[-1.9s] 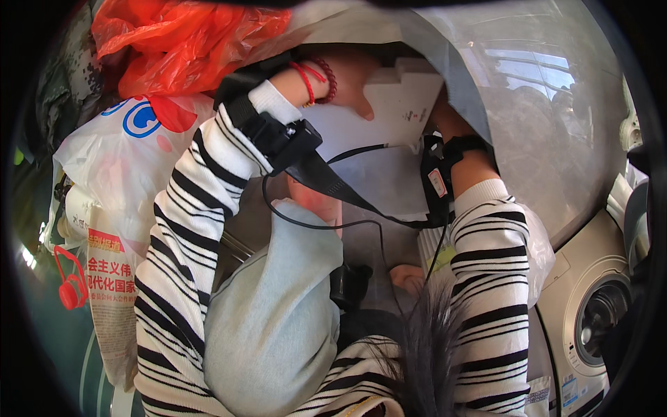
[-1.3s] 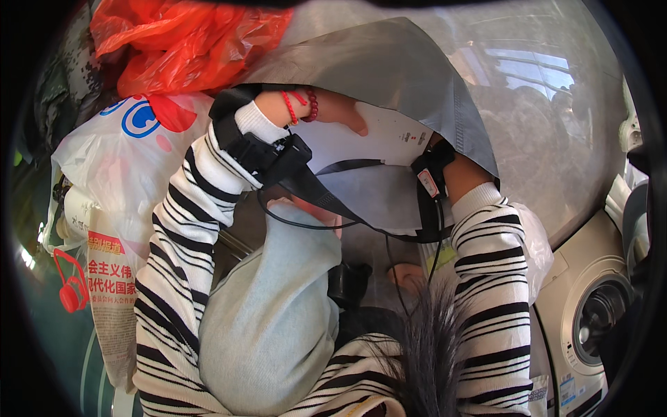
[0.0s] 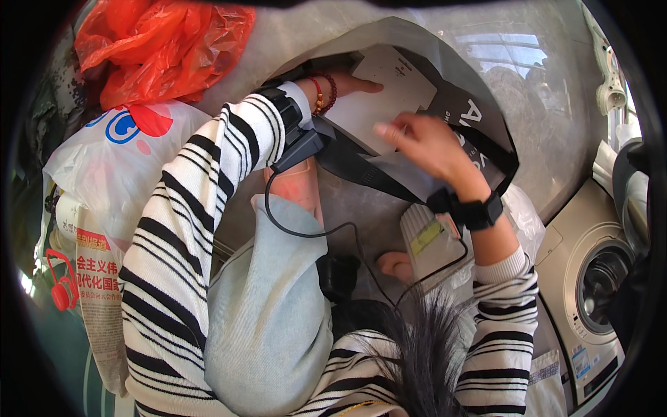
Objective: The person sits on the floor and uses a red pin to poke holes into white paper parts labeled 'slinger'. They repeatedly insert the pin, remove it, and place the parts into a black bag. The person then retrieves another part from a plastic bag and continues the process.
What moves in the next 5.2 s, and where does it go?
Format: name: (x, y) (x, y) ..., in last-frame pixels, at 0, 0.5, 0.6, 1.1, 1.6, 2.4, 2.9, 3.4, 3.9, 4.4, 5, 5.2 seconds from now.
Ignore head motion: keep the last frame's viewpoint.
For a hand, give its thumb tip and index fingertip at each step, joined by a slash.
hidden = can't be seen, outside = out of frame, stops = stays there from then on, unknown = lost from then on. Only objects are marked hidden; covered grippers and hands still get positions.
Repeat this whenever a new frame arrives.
black tote bag with grey lining: (401, 115) (414, 132) (410, 136) (402, 145) (407, 146) (386, 102) (410, 122) stops
white 'slinger' paper card: (384, 96) (386, 104) (384, 120) (377, 160) (387, 154) (405, 108) stops
small lined trash bin with paper scraps: (438, 250) (438, 250) (438, 250) (438, 250) (438, 250) (438, 250) (438, 250) (451, 231) (464, 272) stops
white 'slinger' paper card: hidden hidden hidden hidden hidden hidden hidden hidden (471, 255) (475, 252) (509, 272) (504, 300)
left hand: (380, 89)/(370, 84) (380, 101)/(366, 91) (377, 114)/(366, 101) (380, 139)/(373, 136) (387, 141)/(373, 132) (324, 31)/outside (455, 269)/(476, 223) (432, 205)/(442, 186) (446, 283)/(464, 256) (439, 299)/(459, 281) (448, 314)/(468, 298) (461, 330)/(471, 308)
right hand: (383, 138)/(398, 132) (341, 222)/(355, 220) (343, 226)/(357, 225) (355, 220)/(369, 220) (350, 219)/(363, 221) (452, 231)/(447, 224) (534, 380)/(531, 372) (512, 294)/(512, 286) (469, 254)/(485, 259) (470, 256)/(489, 253) (499, 285)/(502, 285) (507, 315)/(506, 313)

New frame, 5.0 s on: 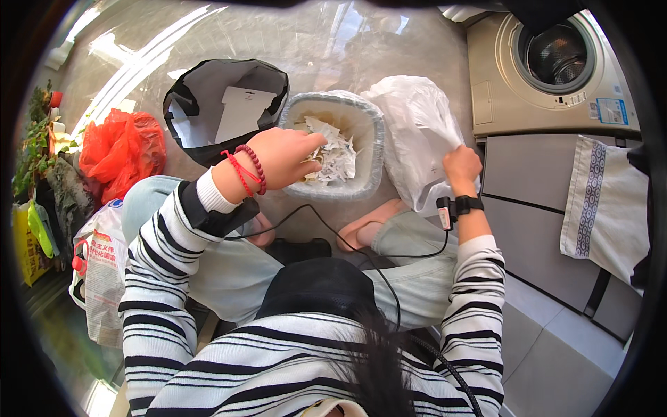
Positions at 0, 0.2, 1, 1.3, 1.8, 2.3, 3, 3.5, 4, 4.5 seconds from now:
white 'slinger' paper card: (443, 136) (447, 149) (348, 128) (338, 121) (349, 131) (355, 135) (356, 132) (357, 137) stops
thin red pin: hidden hidden hidden hidden hidden hidden (367, 145) (364, 148) (357, 131) (358, 134)
left hand: (315, 168)/(321, 145) (331, 165)/(330, 148) (324, 164)/(319, 111) (316, 155)/(310, 109) (323, 155)/(301, 84) (326, 160)/(328, 118) (339, 152)/(337, 117) (340, 158)/(338, 124) (338, 163)/(339, 127) (337, 163)/(336, 125)
right hand: (449, 154)/(455, 153) (470, 158)/(472, 160) (400, 152)/(386, 132) (406, 120)/(399, 94) (399, 117)/(403, 100) (433, 120)/(440, 79) (378, 136)/(370, 123) (375, 149)/(376, 144) (369, 137)/(369, 132) (368, 139)/(370, 141)

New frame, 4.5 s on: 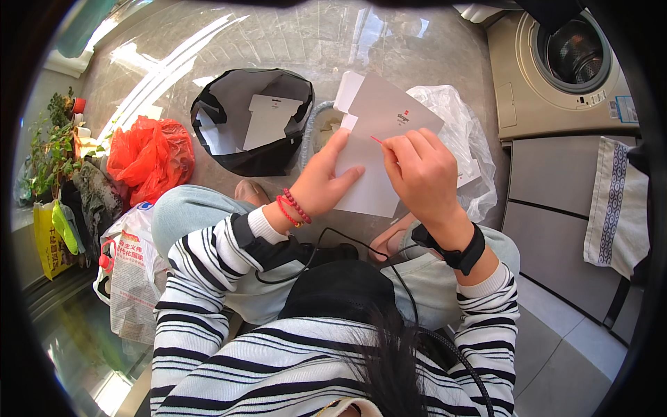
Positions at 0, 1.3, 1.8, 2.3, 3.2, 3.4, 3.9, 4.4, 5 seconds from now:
white 'slinger' paper card: (379, 146) (385, 143) (386, 142) (385, 143) (381, 133) (380, 129) (384, 131) stops
thin red pin: (380, 142) (386, 146) (395, 134) (402, 143) (414, 140) (433, 128) stops
left hand: (361, 170)/(359, 133) (361, 171)/(365, 136) (364, 170)/(367, 134) (363, 177)/(371, 142) (359, 162)/(355, 120) (357, 160)/(351, 116) (357, 163)/(356, 121) (357, 165)/(358, 126) (357, 170)/(359, 133)
right hand: (390, 147)/(392, 149) (397, 153)/(403, 158) (403, 141)/(411, 145) (399, 142)/(408, 146) (413, 143)/(419, 142) (438, 136)/(444, 140) stops

